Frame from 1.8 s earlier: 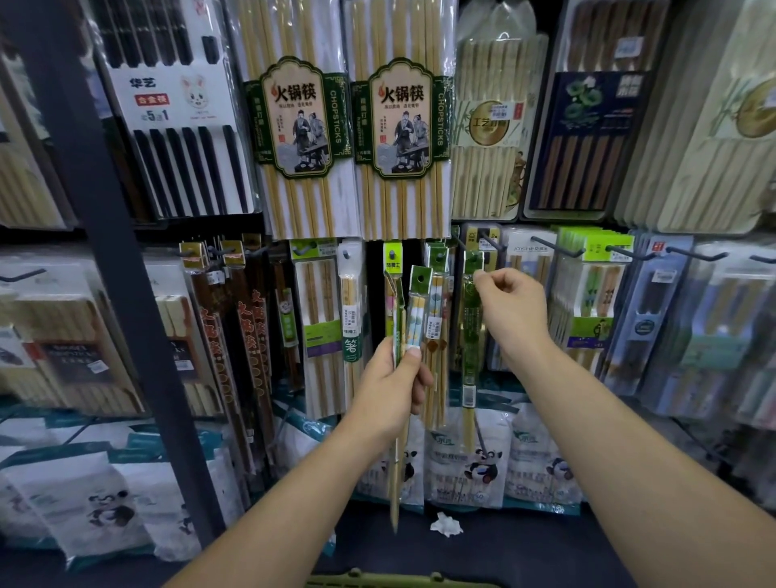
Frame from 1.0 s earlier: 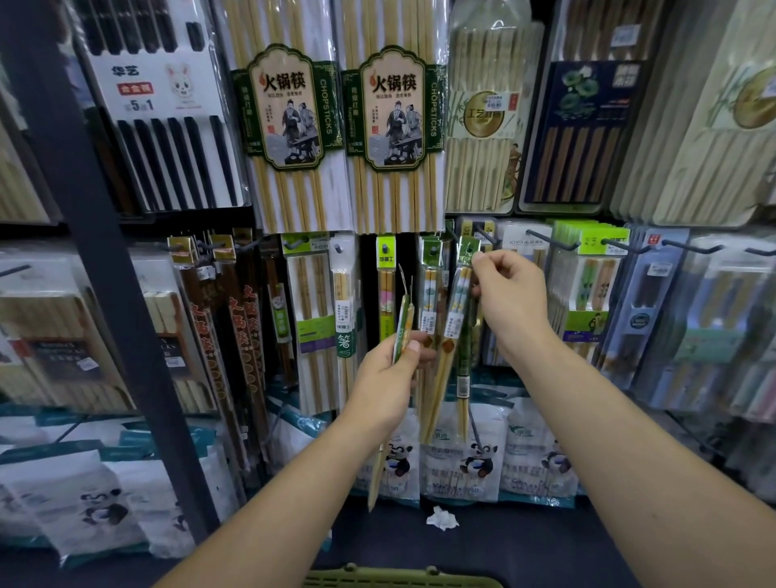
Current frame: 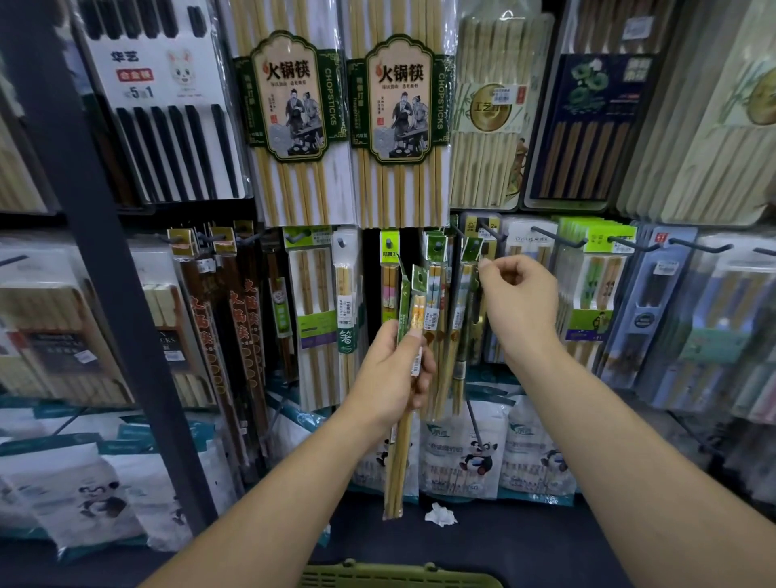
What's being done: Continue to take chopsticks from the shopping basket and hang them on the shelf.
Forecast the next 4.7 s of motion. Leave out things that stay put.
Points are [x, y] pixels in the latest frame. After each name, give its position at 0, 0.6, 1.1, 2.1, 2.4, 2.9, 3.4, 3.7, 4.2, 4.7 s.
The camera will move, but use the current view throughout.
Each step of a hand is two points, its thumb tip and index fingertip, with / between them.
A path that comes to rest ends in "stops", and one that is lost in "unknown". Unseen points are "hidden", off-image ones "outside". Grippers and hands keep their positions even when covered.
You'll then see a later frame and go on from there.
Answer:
green-topped chopstick pack: [407, 388] [468, 343] [470, 341] hidden hidden hidden hidden hidden hidden hidden
green-topped chopstick pack: [398, 388] [397, 373] [413, 368] [471, 344] [470, 313] stops
left hand: [420, 330]/[421, 343] [413, 323]/[431, 338] [420, 335]/[433, 340] [475, 321]/[470, 317] [443, 309]/[441, 315] [432, 268]/[409, 255] [427, 262]/[418, 251] [426, 256]/[420, 250] [426, 261]/[419, 259] [429, 258]/[434, 268]
right hand: [486, 258]/[481, 269] [480, 249]/[470, 272] [477, 255]/[473, 282] [481, 251]/[480, 277] [488, 264]/[488, 279] [430, 311]/[455, 276] [423, 299]/[438, 267] [422, 295]/[441, 264] [426, 285]/[433, 269] [427, 281]/[439, 264]

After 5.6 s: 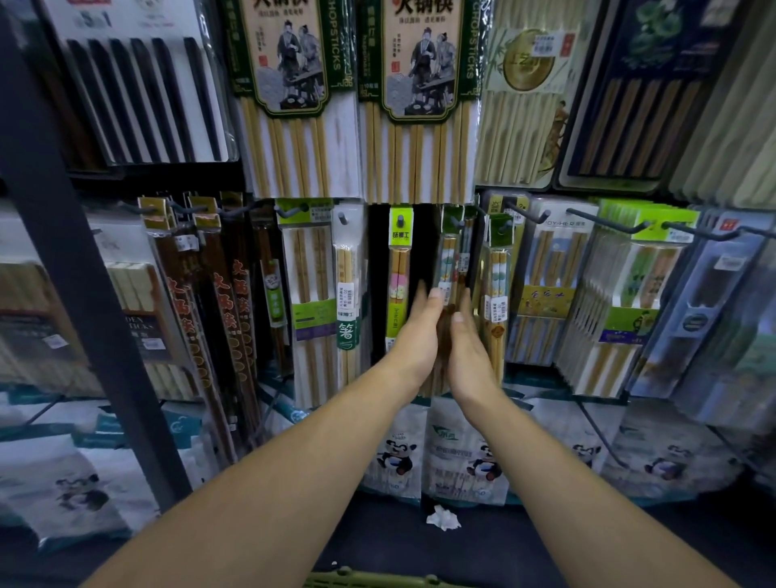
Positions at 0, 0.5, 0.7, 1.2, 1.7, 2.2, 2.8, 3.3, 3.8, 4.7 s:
left hand: [434, 288]/[422, 280] [432, 295]/[429, 284] [433, 303]/[428, 285] [436, 309]/[431, 282] [443, 280]/[431, 268] [441, 280]/[428, 274] [348, 509]/[350, 515] outside outside outside
right hand: [456, 309]/[466, 286] [450, 309]/[445, 308] [452, 307]/[451, 310] [449, 312]/[457, 298] [429, 317]/[449, 281] [441, 310]/[456, 286] [410, 543]/[408, 533] outside outside outside

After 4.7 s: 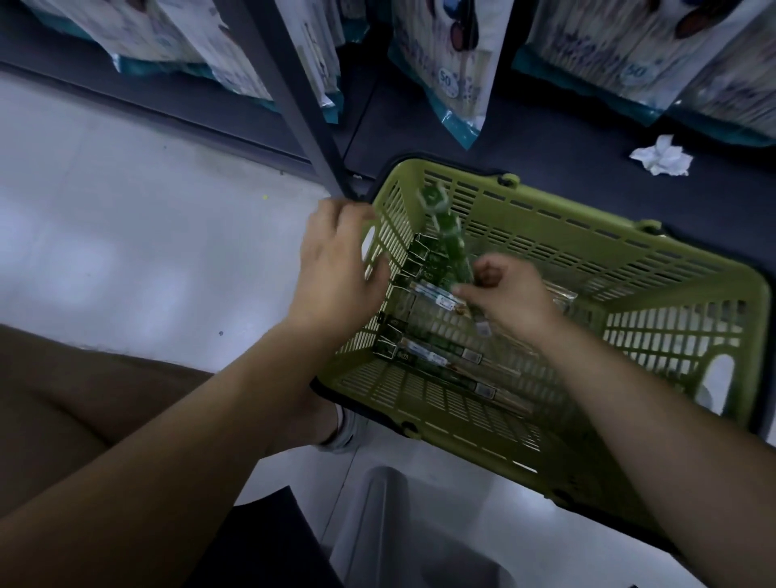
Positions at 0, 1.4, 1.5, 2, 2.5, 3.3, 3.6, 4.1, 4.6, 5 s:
bunch of green-topped chopstick packs: [463, 273] [397, 226] [398, 228] [402, 233] [425, 273] [420, 268] [418, 268] [425, 266] hidden hidden
left hand: [380, 252]/[371, 216] [392, 278]/[400, 265] [389, 281]/[398, 269] [404, 287]/[407, 274] [434, 305]/[427, 273] [423, 299]/[420, 292] [422, 299]/[421, 291] [444, 292]/[445, 292] [661, 217]/[649, 184] unknown
right hand: [449, 292]/[461, 283] [440, 384]/[445, 371] [441, 387]/[447, 372] [440, 298]/[450, 281] [421, 282]/[422, 261] [472, 320]/[478, 298] [475, 327]/[475, 308] [480, 311]/[488, 301] [625, 234]/[609, 206] unknown

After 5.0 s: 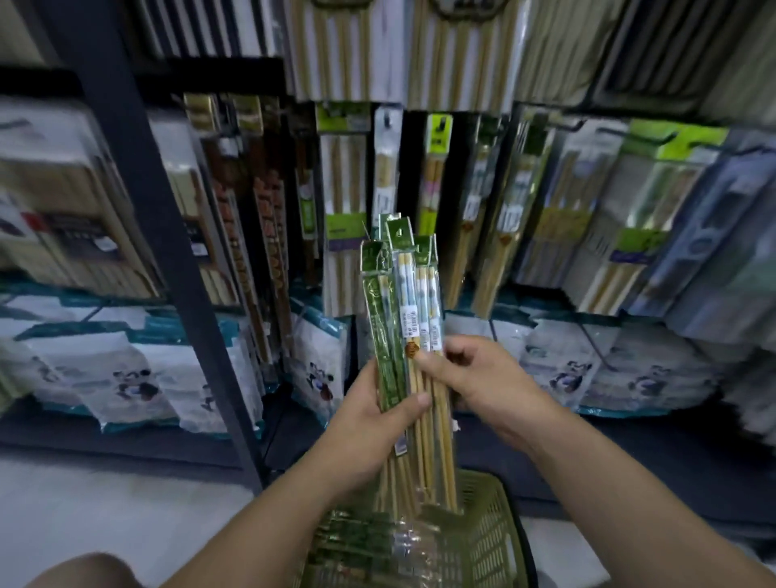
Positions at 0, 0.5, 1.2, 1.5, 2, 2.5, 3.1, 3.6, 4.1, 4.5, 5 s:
bunch of green-topped chopstick packs: [406, 370] [438, 287] [413, 275] [415, 273] [415, 269] [423, 267] [419, 273] [406, 279] [404, 271] [406, 268] [424, 265]
green-topped chopstick pack: hidden [488, 273] [481, 253] [476, 256] [459, 223] [474, 228] hidden hidden hidden hidden hidden
green-topped chopstick pack: hidden hidden hidden hidden hidden hidden [459, 261] [484, 270] [480, 256] [478, 249] hidden
left hand: [423, 396]/[418, 361] [469, 303]/[402, 257] [442, 286]/[382, 241] [442, 288]/[389, 239] [443, 282]/[384, 236] [454, 276]/[387, 232] [462, 276]/[412, 239] [429, 285]/[424, 272] [423, 277]/[421, 267] [426, 274]/[425, 261] [449, 275]/[447, 262]
right hand: [413, 349]/[418, 369] [491, 207]/[484, 198] [492, 159]/[476, 180] [491, 165]/[475, 190] [487, 153]/[493, 202] [488, 162]/[479, 200] [479, 169]/[467, 205] [497, 162]/[476, 177] [503, 144]/[518, 189] [501, 142]/[509, 193] [482, 162]/[471, 172]

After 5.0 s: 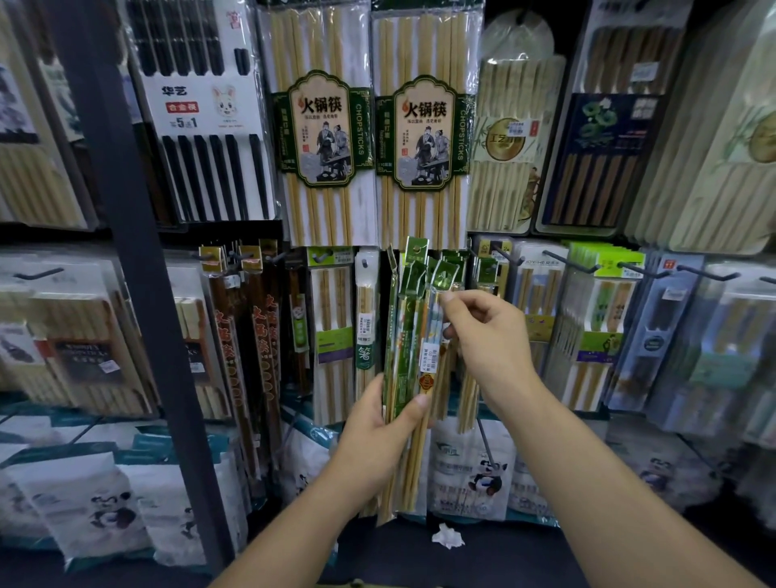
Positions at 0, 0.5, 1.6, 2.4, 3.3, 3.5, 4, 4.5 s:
bunch of green-topped chopstick packs: [403, 382] [383, 385] [404, 384] [389, 388] [415, 384] [399, 381] [418, 382] [415, 388]
green-topped chopstick pack: [426, 382] [445, 365] hidden hidden hidden hidden hidden hidden
green-topped chopstick pack: hidden hidden [427, 380] [450, 366] [451, 349] stops
green-topped chopstick pack: hidden hidden hidden hidden [446, 383] [479, 368] [487, 368] [475, 342]
left hand: [425, 391]/[423, 378] [403, 392]/[404, 392] [425, 400]/[425, 392] [410, 398]/[408, 398] [443, 402]/[443, 385] [427, 390]/[413, 383] [433, 399]/[441, 392] [436, 396]/[437, 386]
right hand: [445, 293]/[436, 302] [465, 275]/[455, 303] [447, 287]/[436, 305] [461, 274]/[457, 303] [471, 294]/[461, 306] [497, 275]/[486, 294] [501, 271]/[493, 294] [500, 285]/[493, 301]

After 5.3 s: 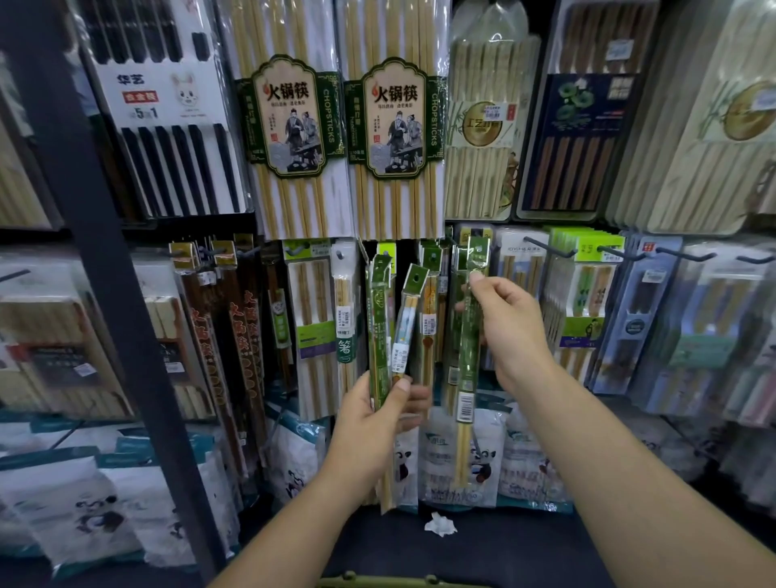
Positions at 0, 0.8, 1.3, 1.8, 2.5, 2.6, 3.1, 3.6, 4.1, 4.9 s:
bunch of green-topped chopstick packs: [386, 378] [387, 377] [390, 380] [390, 381] [404, 382] [398, 379] [395, 382] [395, 382] [412, 377] [406, 369]
green-topped chopstick pack: [468, 361] [474, 362] [481, 371] [474, 354] [467, 349] hidden hidden hidden hidden hidden
green-topped chopstick pack: hidden hidden hidden hidden [440, 358] [460, 355] [462, 349] [461, 347] [463, 338] hidden
green-topped chopstick pack: hidden hidden hidden hidden hidden hidden hidden hidden [430, 373] [466, 351]
left hand: [403, 380]/[410, 383] [405, 384]/[408, 384] [409, 388]/[412, 388] [411, 389]/[414, 386] [428, 382]/[436, 374] [416, 381]/[428, 380] [417, 383]/[429, 386] [419, 384]/[428, 384] [439, 380]/[440, 377] [417, 364]/[420, 378]
right hand: [474, 272]/[459, 293] [473, 259]/[496, 302] [473, 264]/[462, 275] [471, 265]/[473, 293] [468, 268]/[454, 281] [480, 257]/[463, 268] [476, 254]/[471, 282] [481, 259]/[487, 295] [452, 289]/[443, 303] [475, 265]/[472, 288]

